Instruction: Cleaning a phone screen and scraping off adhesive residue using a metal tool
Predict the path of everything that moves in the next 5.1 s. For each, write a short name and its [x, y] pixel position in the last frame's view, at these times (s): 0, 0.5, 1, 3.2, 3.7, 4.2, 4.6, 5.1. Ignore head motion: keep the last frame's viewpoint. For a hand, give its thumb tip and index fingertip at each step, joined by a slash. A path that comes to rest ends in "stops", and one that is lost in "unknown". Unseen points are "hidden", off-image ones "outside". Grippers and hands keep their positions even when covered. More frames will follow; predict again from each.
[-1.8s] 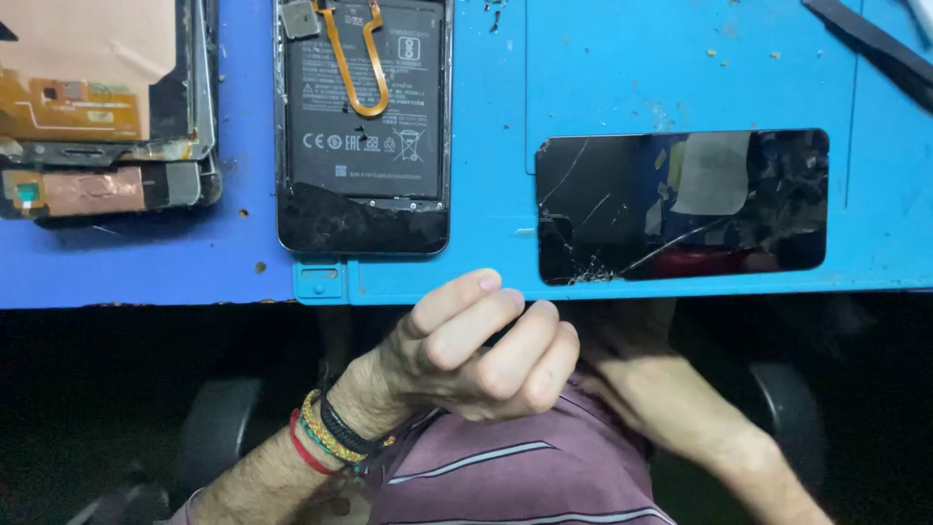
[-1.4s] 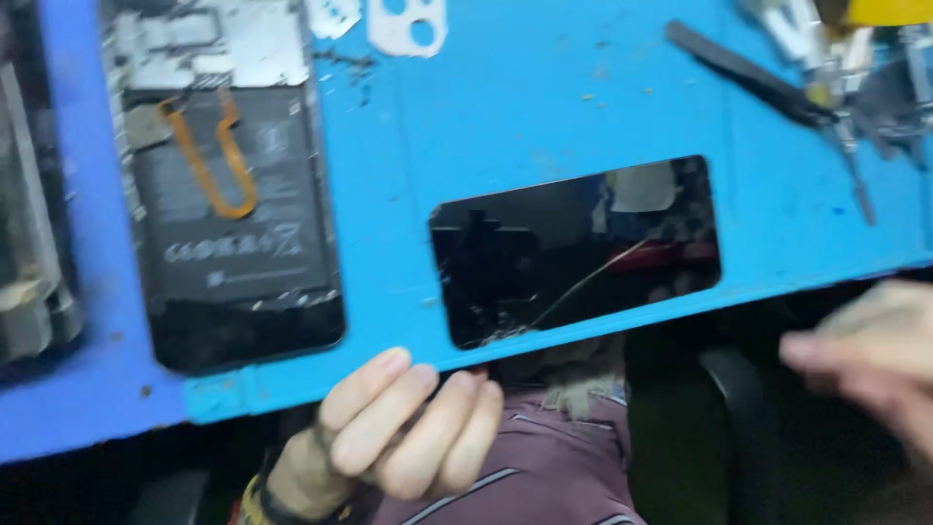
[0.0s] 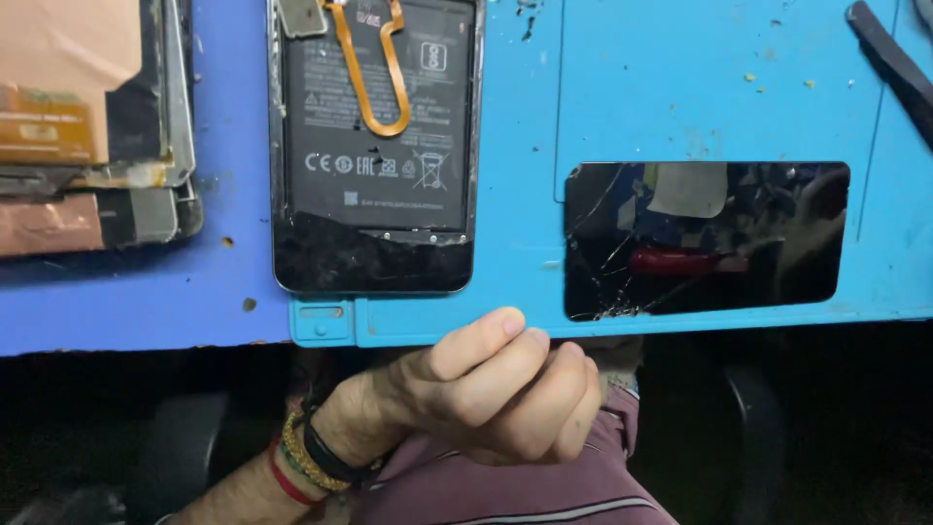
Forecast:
cracked black phone screen: [706, 239] [706, 239] [681, 229] [662, 240] [665, 243] [691, 249] [721, 250] [716, 252]
left hand: [589, 390]/[586, 368] [587, 407]/[585, 349] [606, 398]/[596, 351] [577, 386]/[590, 356] [582, 391]/[595, 351] [595, 418]/[605, 361] [615, 414]/[611, 366] [609, 426]/[616, 373]

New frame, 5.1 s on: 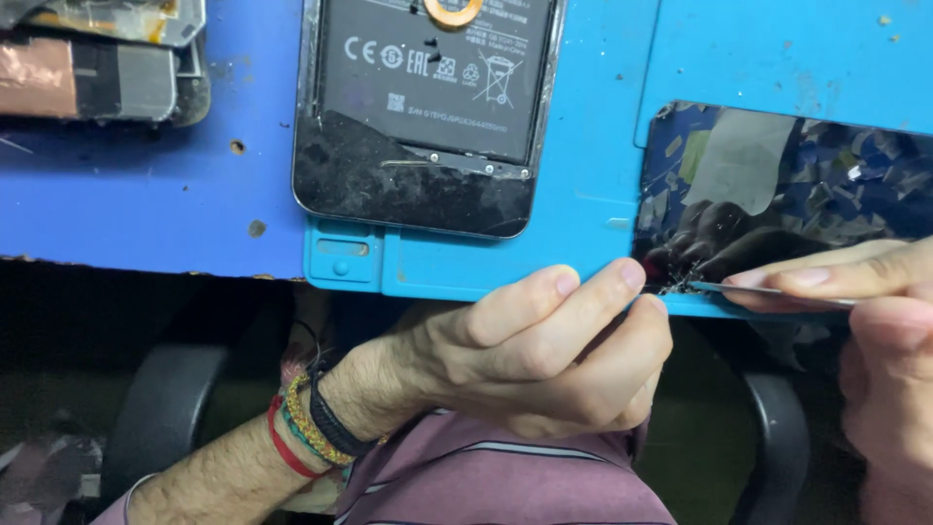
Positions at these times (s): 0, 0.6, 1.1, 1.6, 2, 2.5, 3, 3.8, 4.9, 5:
metal scraper blade tool: [816, 299] [824, 295] [819, 302] [814, 277] [815, 285] [818, 296] [821, 317] [812, 290] [812, 305] [824, 315]
left hand: [651, 383]/[662, 324] [652, 384]/[659, 318] [653, 381]/[659, 322] [657, 364]/[661, 326] [661, 365]/[659, 327] [662, 362]/[660, 334] [655, 367]/[655, 327] [659, 361]/[651, 350] stops
right hand: [884, 294]/[798, 292] [887, 294]/[808, 294] [895, 300]/[783, 295] [877, 237]/[783, 269] [873, 254]/[765, 286] [890, 284]/[795, 293] [865, 347]/[784, 312] [868, 256]/[762, 280] [861, 296]/[768, 302] [885, 309]/[784, 310]

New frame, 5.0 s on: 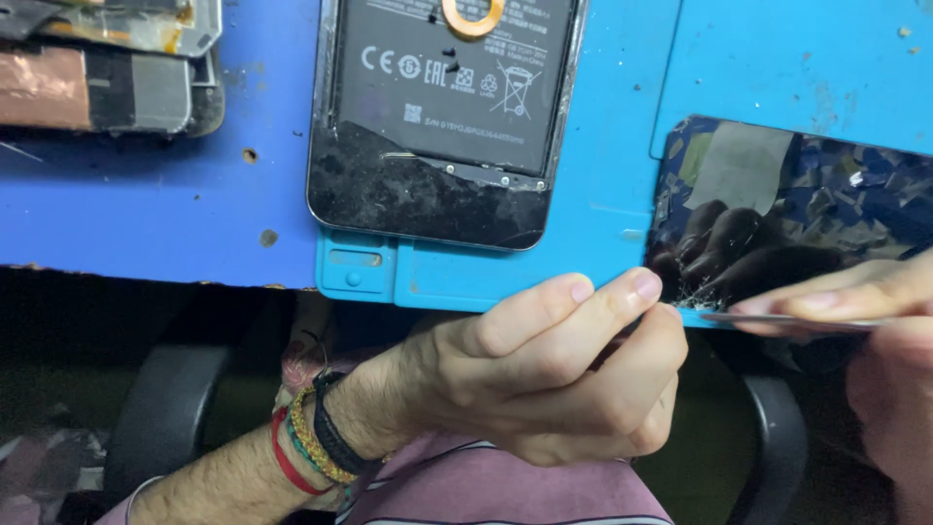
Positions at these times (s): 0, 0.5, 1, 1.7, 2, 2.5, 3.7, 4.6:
metal scraper blade tool: [831, 324] [828, 316] [819, 317] [826, 326] [823, 318] [816, 300] [823, 310] [848, 330]
left hand: [668, 374]/[663, 362] [673, 373]/[665, 354] [673, 379]/[663, 366] [670, 376]/[664, 361] [670, 371]/[661, 358] [670, 391]/[661, 372] [668, 381]/[665, 360] [668, 394]/[667, 368]
right hand: [894, 320]/[790, 318] [888, 305]/[801, 308] [894, 325]/[782, 310] [886, 341]/[787, 310] [878, 318]/[783, 309] [893, 289]/[765, 291] [884, 311]/[796, 304] [886, 324]/[788, 319]

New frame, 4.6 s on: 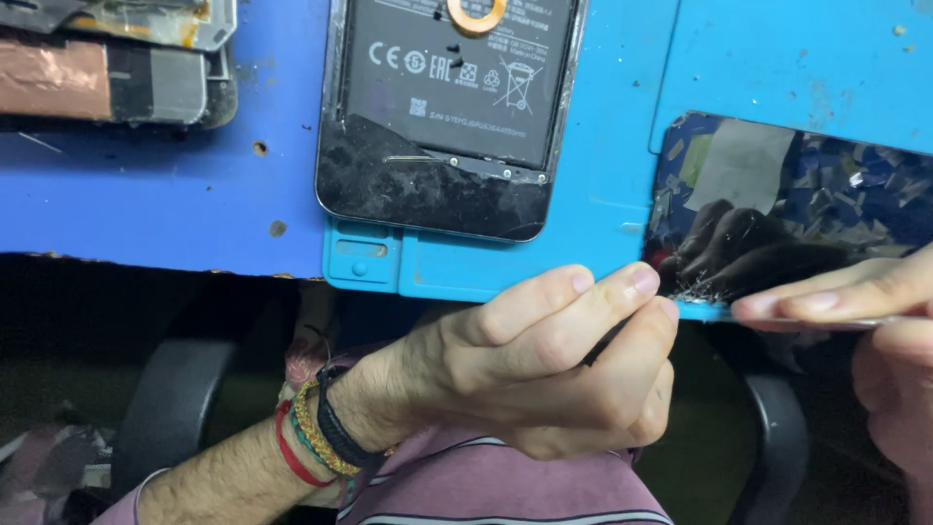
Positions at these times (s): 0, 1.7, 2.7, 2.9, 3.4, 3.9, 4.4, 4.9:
cracked black phone screen: [800, 209] [841, 181] [805, 176] [809, 177] [813, 177] stops
metal scraper blade tool: [843, 324] [868, 287] [820, 293] [817, 294] [815, 302] [827, 302] [821, 301] [831, 295]
left hand: [666, 381]/[664, 357] [702, 372]/[708, 326] [633, 336]/[621, 322] [638, 344]/[616, 331] [647, 351]/[620, 330] [651, 350]/[628, 328] [660, 366]/[632, 329] [654, 361]/[631, 334]
right hand: [879, 316]/[784, 314] outside/[861, 272] [913, 365]/[861, 317] [900, 335]/[845, 321] [891, 306]/[780, 294] [896, 309]/[782, 302] [877, 298]/[784, 290] [908, 305]/[793, 292]

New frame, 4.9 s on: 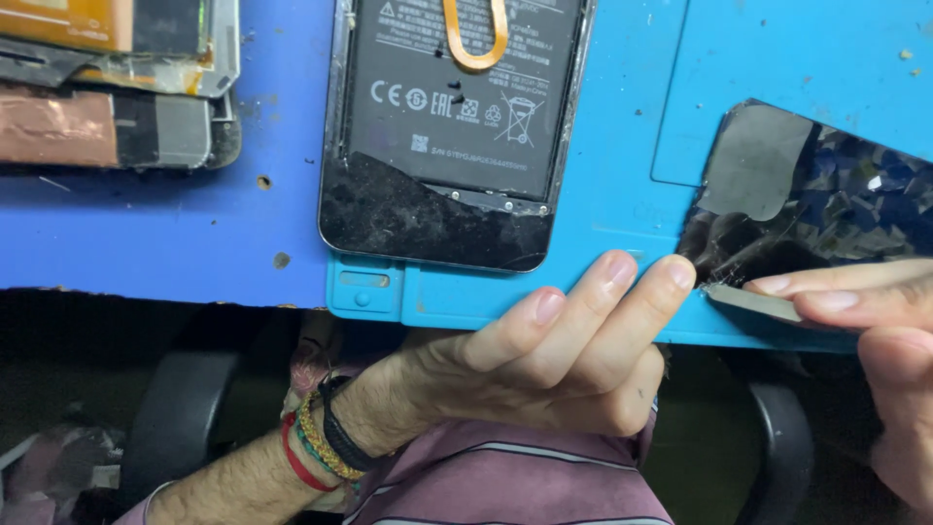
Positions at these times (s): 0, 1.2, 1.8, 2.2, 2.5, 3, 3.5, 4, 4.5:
cracked black phone screen: [821, 211] [828, 209] [832, 213] [843, 210] stops
left hand: [656, 390]/[633, 362] [660, 386]/[631, 354] [662, 391]/[630, 347] [652, 373]/[637, 349] [652, 379]/[633, 350] [659, 369]/[635, 344] [656, 373]/[632, 348] [649, 375]/[628, 347] [661, 380]/[633, 342]
right hand: [915, 336]/[798, 315] [923, 336]/[835, 302] [903, 337]/[817, 312] [911, 329]/[820, 301] [899, 348]/[829, 315] [904, 325]/[824, 316] [906, 344]/[829, 314] [886, 341]/[828, 333] [881, 364]/[843, 319]

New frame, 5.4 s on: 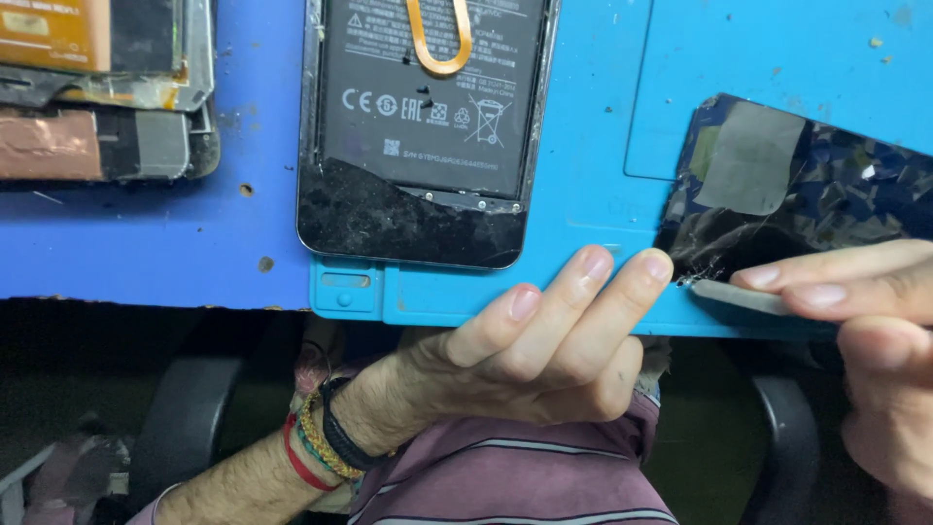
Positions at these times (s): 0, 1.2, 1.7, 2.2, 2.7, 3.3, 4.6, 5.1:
cracked black phone screen: [806, 203] [839, 205] [858, 206] [850, 209] [850, 210] [844, 210] outside outside
metal scraper blade tool: [824, 314] [827, 312] [820, 316] [841, 323] [836, 320] [841, 323] outside outside
left hand: [634, 369]/[620, 335] [629, 372]/[621, 337] [645, 372]/[620, 339] [634, 365]/[620, 339] [630, 362]/[619, 342] [629, 359]/[618, 339] [893, 386]/[810, 309] [887, 360]/[755, 372]
right hand: [893, 349]/[848, 329] [866, 316]/[811, 311] [846, 306]/[791, 325] [869, 312]/[817, 320] [892, 324]/[848, 327] [881, 316]/[815, 317] outside outside

